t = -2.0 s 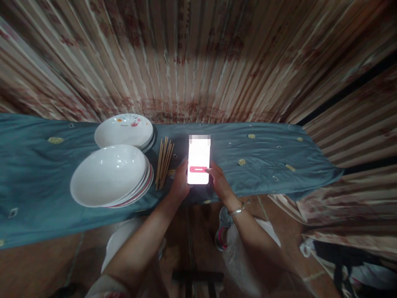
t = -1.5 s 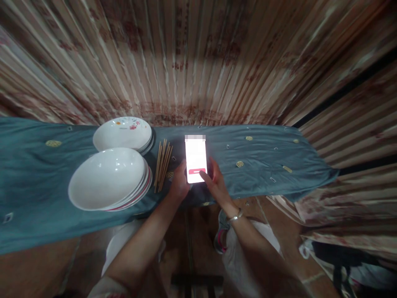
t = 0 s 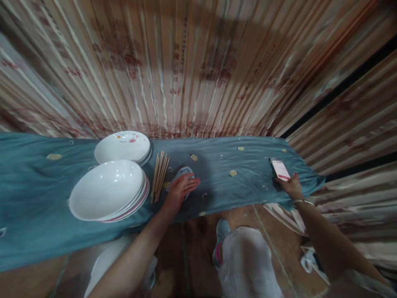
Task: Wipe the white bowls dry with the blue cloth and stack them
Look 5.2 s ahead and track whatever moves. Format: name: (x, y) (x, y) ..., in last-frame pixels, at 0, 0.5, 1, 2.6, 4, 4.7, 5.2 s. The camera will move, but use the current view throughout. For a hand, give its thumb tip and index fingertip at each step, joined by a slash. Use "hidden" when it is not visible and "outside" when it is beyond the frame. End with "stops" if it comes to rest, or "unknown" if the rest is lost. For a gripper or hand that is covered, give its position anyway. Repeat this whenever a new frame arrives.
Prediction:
smartphone: (280, 170) (287, 169) (289, 171) stops
blue cloth: (183, 175) (186, 177) (183, 181) (176, 201) (176, 201) (180, 192) (216, 165)
plain white bowl: (107, 190) (107, 190) (107, 190) (109, 191) (177, 173) (174, 167) (187, 170)
left hand: (189, 175)/(194, 176) (186, 176)/(190, 178) (186, 181)/(189, 181) (66, 190)/(65, 181) (164, 187)/(145, 166) (171, 177)/(155, 161) (183, 177)/(170, 162)
right hand: (272, 174)/(291, 172) (277, 172)/(292, 167) (259, 166)/(271, 160) (141, 198)/(145, 173) (205, 170)/(200, 154) (178, 194)/(176, 180) (216, 168)/(211, 162)

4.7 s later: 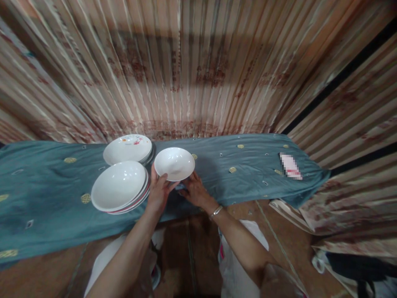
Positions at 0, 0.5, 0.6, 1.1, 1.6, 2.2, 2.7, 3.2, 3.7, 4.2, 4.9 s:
blue cloth: (181, 187) (212, 160) (208, 160) (193, 173) (199, 173) (196, 160) (188, 170) (200, 169) (198, 165) (188, 167) (192, 167)
plain white bowl: (174, 164) (187, 167) (191, 169) (194, 170) (197, 172) (194, 171) (196, 171) stops
left hand: (170, 173)/(157, 159) (182, 173)/(171, 160) (186, 175)/(175, 162) (187, 173)/(180, 163) (189, 175)/(184, 164) (187, 175)/(180, 163) (187, 174)/(181, 164) (192, 175)/(186, 162) (190, 174)/(183, 163) (188, 174)/(182, 163) (196, 180)/(188, 166)
right hand: (180, 190)/(177, 177) (214, 164)/(210, 159) (210, 166)/(207, 159) (194, 181)/(193, 170) (199, 182)/(194, 182) (194, 168)/(191, 157) (191, 176)/(183, 175) (201, 177)/(197, 179) (198, 170)/(194, 160) (189, 170)/(183, 165) (195, 168)/(187, 159)

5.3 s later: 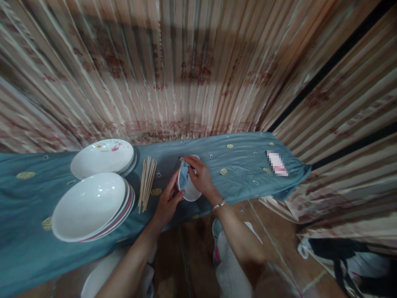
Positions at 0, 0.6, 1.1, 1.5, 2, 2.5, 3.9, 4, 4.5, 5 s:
blue cloth: (184, 174) (189, 171) (187, 174) (178, 175) (188, 176) (180, 169) (187, 167) (183, 167) (177, 182) (190, 179)
left hand: (185, 190)/(178, 172) (185, 192)/(178, 172) (179, 188)/(177, 179) (179, 188)/(180, 181) (176, 186)/(170, 174) (176, 187)/(171, 173) (180, 187)/(173, 173) (179, 186)/(172, 174) (178, 188)/(173, 175) (184, 189)/(176, 174)
right hand: (189, 168)/(180, 160) (199, 166)/(193, 162) (196, 168)/(188, 163) (181, 176)/(177, 165) (190, 187)/(182, 188) (179, 177)/(173, 166) (189, 175)/(181, 166) (183, 174)/(177, 167) (180, 187)/(174, 183) (192, 186)/(185, 186)

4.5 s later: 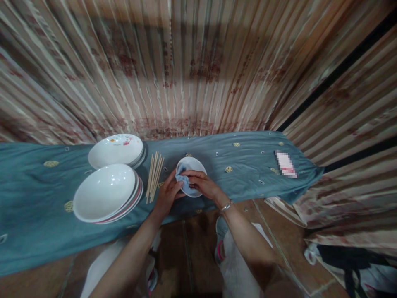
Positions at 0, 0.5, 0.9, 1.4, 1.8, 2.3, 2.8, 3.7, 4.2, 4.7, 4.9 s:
blue cloth: (182, 176) (195, 174) (184, 172) (187, 184) (193, 168) (179, 174) (190, 168) (193, 180) (189, 168) (186, 176) (187, 176)
right hand: (185, 181)/(180, 177) (197, 181)/(190, 181) (186, 175)/(179, 170) (191, 187)/(184, 192) (195, 178)/(187, 170) (184, 175)/(174, 170) (198, 166)/(193, 155) (197, 182)/(192, 186) (189, 173)/(183, 165) (189, 181)/(184, 184) (188, 179)/(181, 179)

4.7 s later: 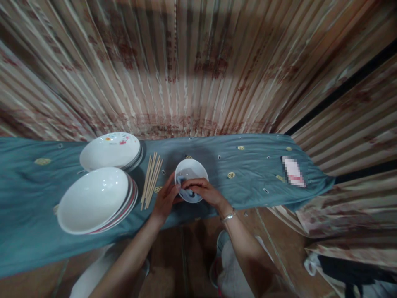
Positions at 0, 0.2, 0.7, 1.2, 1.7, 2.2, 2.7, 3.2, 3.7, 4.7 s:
blue cloth: (185, 183) (186, 183) (189, 169) (189, 170) (189, 191) (198, 173) (190, 166) (188, 185) (192, 193) (188, 175)
left hand: (181, 183)/(176, 173) (181, 183)/(177, 172) (186, 186)/(181, 172) (185, 186)/(180, 172) (184, 185)/(178, 173) (185, 186)/(178, 173) stops
right hand: (187, 189)/(182, 191) (187, 187)/(179, 185) (192, 175)/(187, 163) (189, 177)/(186, 164) (189, 189)/(181, 189) (199, 180)/(193, 178) (189, 175)/(184, 163) (189, 186)/(182, 187) (192, 192)/(189, 200) (191, 175)/(186, 167)

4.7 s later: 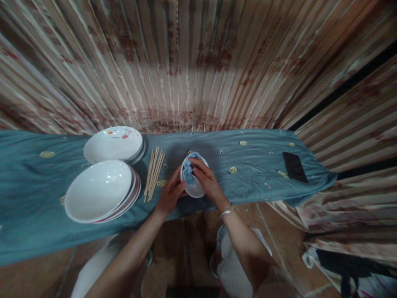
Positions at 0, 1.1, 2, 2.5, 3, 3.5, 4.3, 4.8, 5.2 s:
blue cloth: (190, 169) (197, 173) (190, 178) (194, 165) (189, 170) (195, 191) (197, 165) (191, 183) (194, 189)
right hand: (193, 169)/(188, 161) (199, 177)/(192, 177) (192, 174)/(187, 174) (200, 167)/(198, 156) (193, 172)/(189, 163) (193, 184)/(189, 190) (198, 169)/(191, 162) (190, 179)/(186, 179) (196, 187)/(192, 193)

